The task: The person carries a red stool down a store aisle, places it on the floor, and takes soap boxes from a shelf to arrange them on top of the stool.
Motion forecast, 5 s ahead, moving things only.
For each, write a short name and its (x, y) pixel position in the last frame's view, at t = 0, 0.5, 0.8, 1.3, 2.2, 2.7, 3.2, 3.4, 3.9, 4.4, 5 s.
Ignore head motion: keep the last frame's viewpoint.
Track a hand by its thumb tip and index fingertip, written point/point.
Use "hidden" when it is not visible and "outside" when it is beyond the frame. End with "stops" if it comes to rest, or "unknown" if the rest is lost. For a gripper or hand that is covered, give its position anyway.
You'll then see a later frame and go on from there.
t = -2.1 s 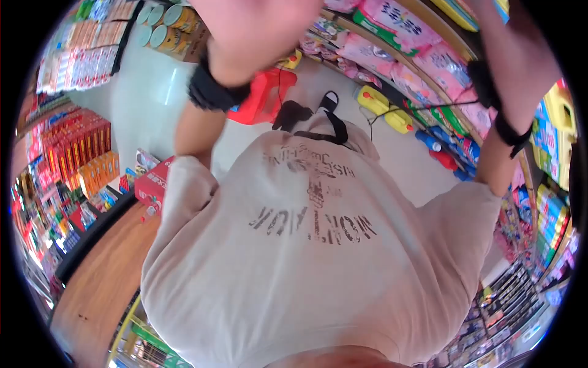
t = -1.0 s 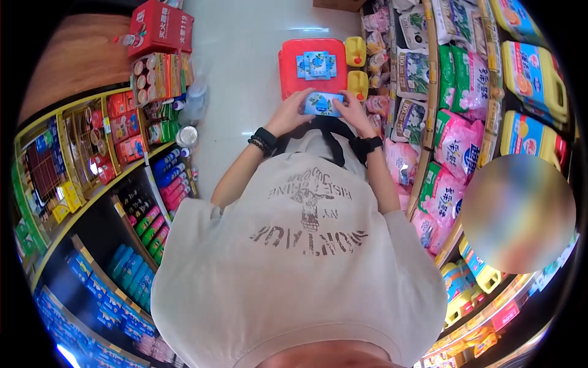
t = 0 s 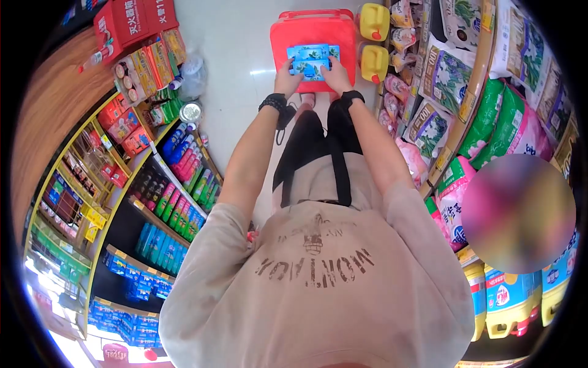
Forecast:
stack of blue soap boxes: (313, 52) (313, 52) (313, 52) (313, 52) (313, 52) (313, 52) (313, 52) (313, 52) (313, 52) (313, 52) (325, 54)
left hand: (302, 75)/(292, 59) (299, 73)/(290, 56) (288, 82)/(284, 70) (253, 134)/(252, 127) (278, 131)/(280, 121) (286, 109)/(287, 95) (300, 85)/(307, 67) (307, 82)/(308, 60) (305, 81)/(293, 70) (308, 76)/(296, 64) (313, 63)/(317, 43)
right hand: (320, 65)/(329, 55) (330, 65)/(340, 56) (356, 76)/(358, 73) (369, 129)/(369, 129) (355, 173)/(359, 168) (354, 170)/(354, 165) (364, 115)/(363, 113) (346, 86)/(346, 82) (322, 58)/(326, 51) (318, 66)/(328, 54) (315, 64)/(309, 61)

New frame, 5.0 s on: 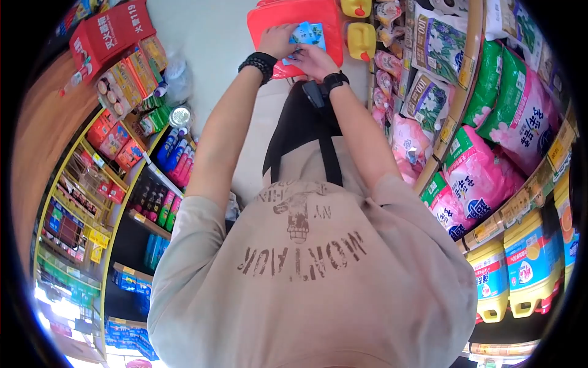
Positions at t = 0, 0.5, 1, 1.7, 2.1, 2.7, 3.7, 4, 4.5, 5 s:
blue soap box: (296, 50) (285, 53) (289, 55) (287, 73) (287, 74) (281, 69) hidden hidden hidden hidden
stack of blue soap boxes: (308, 35) (302, 34) (295, 31) (300, 58) (298, 53) (276, 49) (294, 44) (307, 46) (296, 39) (280, 50)
left hand: (296, 44)/(297, 24) (298, 48)/(289, 25) (298, 51)/(288, 22) (295, 74)/(298, 40) (296, 69)/(291, 43) (277, 60)/(270, 47) (305, 64)/(281, 44) (315, 61)/(296, 38) (300, 55)/(281, 37) (281, 56)/(274, 48)
right hand: (297, 45)/(291, 43) (301, 40)/(297, 40) (293, 55)/(295, 44) (300, 63)/(296, 60) (293, 63)/(298, 55) (268, 58)/(291, 39) (287, 50)/(304, 34) (299, 52)/(314, 36) (288, 47)/(302, 31) (275, 56)/(286, 41)

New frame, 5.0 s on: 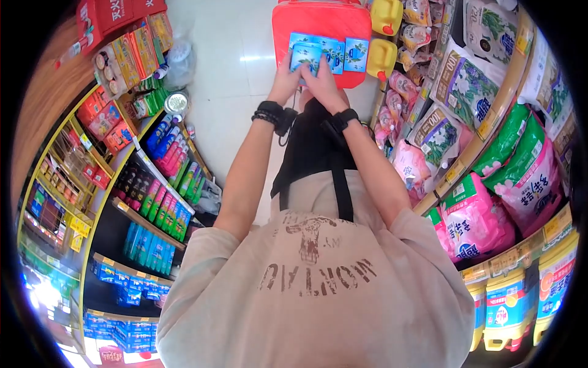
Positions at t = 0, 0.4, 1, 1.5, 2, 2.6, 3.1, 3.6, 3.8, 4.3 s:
stack of blue soap boxes: (306, 58) (294, 59) (293, 57) (309, 55) (321, 56) stops
left hand: (306, 65)/(298, 53) (292, 59)/(282, 49) (289, 59)/(279, 46) (304, 61)/(294, 44) (316, 57)/(311, 41) (302, 60)/(296, 42) (293, 62)/(280, 36) (310, 67)/(313, 30) (306, 67)/(331, 40) (313, 64)/(336, 42)
right hand: (301, 65)/(315, 50) (302, 73)/(312, 60) (321, 64)/(340, 55) (333, 62)/(368, 47) (342, 58)/(356, 48) (339, 55)/(358, 46) (334, 58)/(361, 54) (340, 58)/(355, 51) (342, 57)/(352, 52) (346, 58)/(354, 53)

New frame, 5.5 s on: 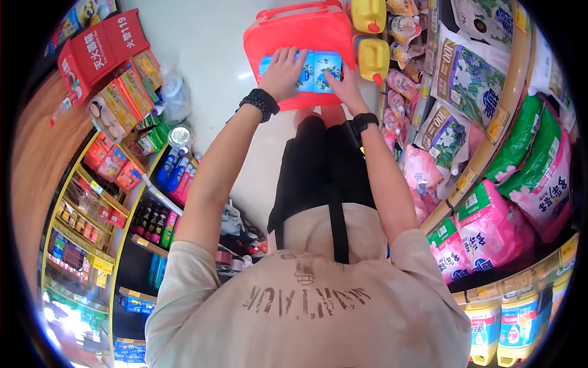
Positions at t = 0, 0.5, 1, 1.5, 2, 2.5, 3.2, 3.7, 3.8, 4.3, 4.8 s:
left hand: (295, 83)/(306, 51) (302, 88)/(302, 49) (269, 92)/(277, 61) (272, 91)/(276, 55) (273, 90)/(276, 55) (284, 74)/(274, 67) (282, 73)/(273, 65) (251, 134)/(247, 122) (248, 137)/(245, 127) (278, 263)/(287, 249) (343, 251)/(340, 242)
right hand: (323, 74)/(332, 62) (323, 72)/(331, 59) (320, 73)/(337, 54) (322, 73)/(336, 56) (322, 73)/(334, 57) (325, 71)/(332, 57) (319, 71)/(340, 52) (368, 96)/(376, 90) (378, 128)/(381, 122) (329, 273)/(332, 260) (377, 261)/(377, 253)

